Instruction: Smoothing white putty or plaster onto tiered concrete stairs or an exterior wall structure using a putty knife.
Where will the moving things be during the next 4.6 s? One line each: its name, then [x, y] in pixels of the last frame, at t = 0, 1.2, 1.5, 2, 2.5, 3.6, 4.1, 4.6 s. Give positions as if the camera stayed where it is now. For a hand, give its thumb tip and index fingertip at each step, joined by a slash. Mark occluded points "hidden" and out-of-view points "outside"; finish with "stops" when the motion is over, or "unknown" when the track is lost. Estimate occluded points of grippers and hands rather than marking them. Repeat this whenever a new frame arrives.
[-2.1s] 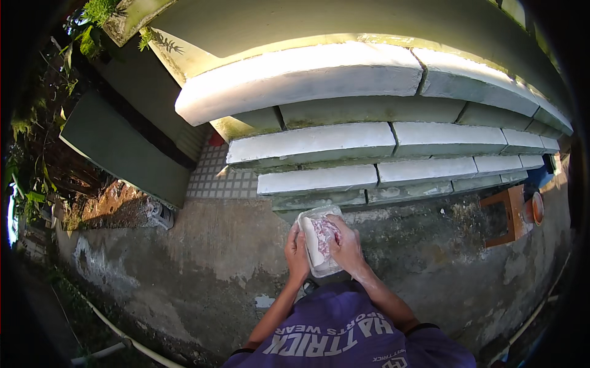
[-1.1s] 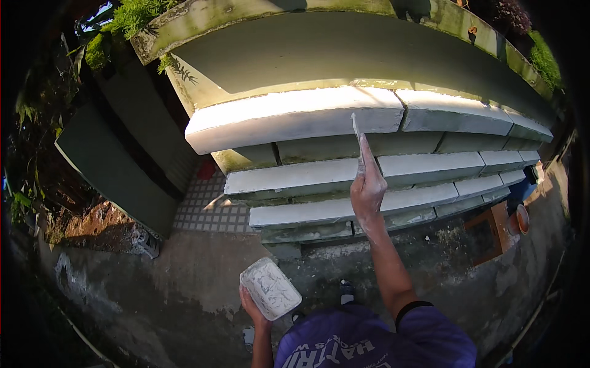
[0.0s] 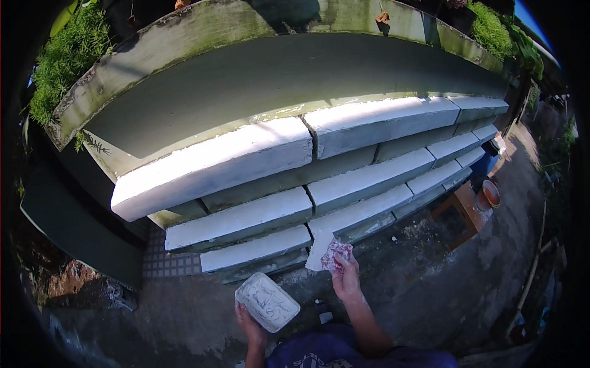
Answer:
clear plastic putty tub: [267, 302] [281, 292] [283, 286] [277, 292] [276, 294] [280, 297] [278, 299] [274, 308]
red putty scraper: [330, 252] [330, 136] [334, 125] [338, 133] [346, 130] [344, 128] [337, 130] [345, 145]
left hand: [240, 307]/[240, 297] [258, 300]/[255, 292] [259, 295]/[255, 289] [254, 300]/[251, 293] [252, 302]/[250, 294] [257, 304]/[254, 296] [256, 309]/[253, 301] [252, 320]/[248, 312]
right hand: [336, 255]/[338, 246] [357, 134]/[334, 130] [360, 129]/[335, 122] [359, 133]/[335, 127] [365, 128]/[345, 124] [369, 132]/[341, 125] [368, 131]/[342, 125] [373, 148]/[345, 140]

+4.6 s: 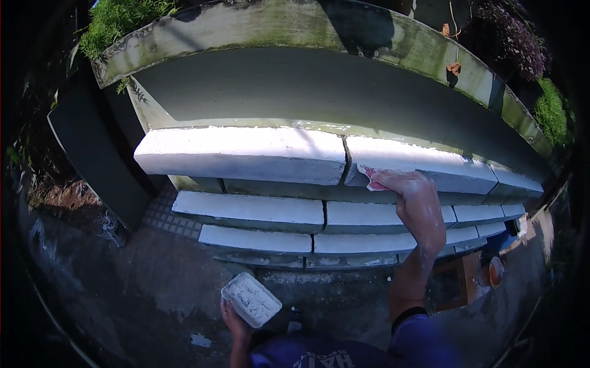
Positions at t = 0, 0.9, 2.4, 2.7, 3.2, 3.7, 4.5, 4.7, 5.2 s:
clear plastic putty tub: [251, 299] [252, 333] [261, 285] [279, 263] [301, 278] [300, 282] [288, 283] stops
red putty scraper: [374, 178] [394, 269] [377, 177] [348, 254] [317, 274] [298, 294] [304, 298] [309, 296] [310, 293]
left hand: [226, 301]/[225, 293] [226, 327]/[229, 318] [239, 283]/[235, 276] [254, 264]/[237, 252] [279, 275]/[273, 258] [273, 278]/[270, 264] [260, 282]/[253, 265] stops
right hand: [400, 190]/[376, 174] [404, 297]/[402, 282] [391, 195]/[379, 183] [369, 261]/[362, 240] [324, 281]/[325, 262] [306, 302]/[312, 283] [306, 306]/[318, 295] [310, 302]/[322, 289] [316, 305]/[320, 286]

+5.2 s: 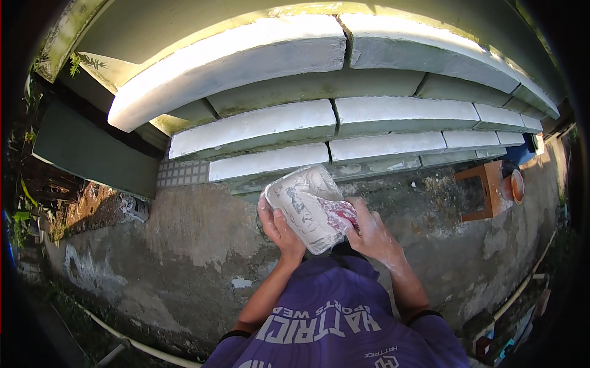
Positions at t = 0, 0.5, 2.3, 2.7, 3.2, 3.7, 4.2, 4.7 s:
clear plastic putty tub: [309, 208] [310, 205] [300, 199] [305, 203] [301, 217] [290, 217] stops
red putty scraper: [336, 211] [334, 216] [342, 200] [375, 190] [383, 185] [416, 114] [358, 103] [380, 92]
left hand: [276, 210]/[266, 192] [276, 204]/[267, 185] [273, 206]/[262, 192] [278, 215]/[269, 205] [278, 227]/[268, 218] [270, 231]/[259, 225] stops
right hand: [346, 225]/[346, 201] [347, 229]/[342, 204] [345, 212]/[353, 192] [377, 204]/[382, 188] [381, 196]/[386, 182] [398, 128]/[411, 110] [359, 114]/[353, 94] [381, 110]/[385, 79]

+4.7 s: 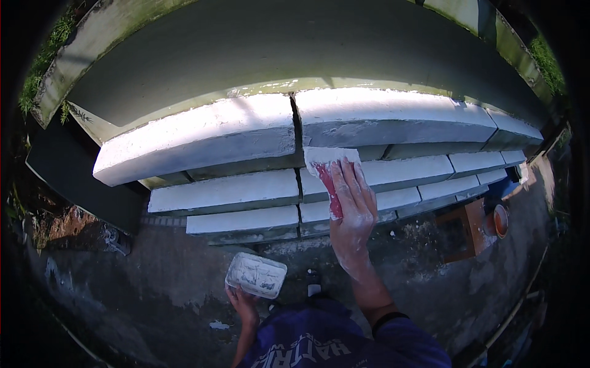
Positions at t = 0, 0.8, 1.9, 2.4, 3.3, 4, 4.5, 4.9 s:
red putty scraper: [333, 175] [352, 148] [351, 144] [364, 144] [343, 157] [345, 154] [372, 144] [386, 155]
right hand: [334, 191]/[337, 163] [341, 164]/[347, 142] [339, 161]/[341, 141] [354, 162]/[354, 143] [335, 179]/[329, 159] [334, 174]/[327, 152] [367, 167]/[359, 145] [372, 176]/[368, 158]

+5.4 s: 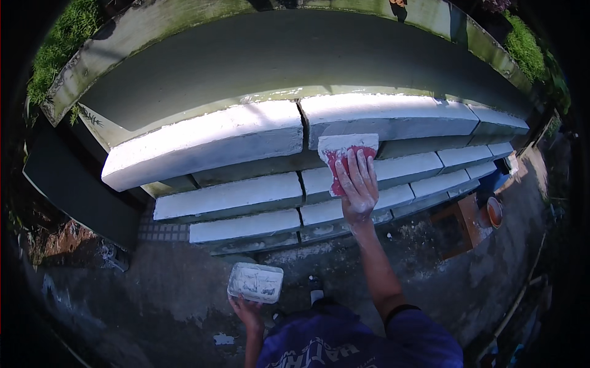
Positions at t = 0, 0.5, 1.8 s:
red putty scraper: [347, 158] [343, 167] [411, 141]
right hand: [342, 178]/[334, 162] [346, 187]/[337, 170] [394, 159]/[400, 142]

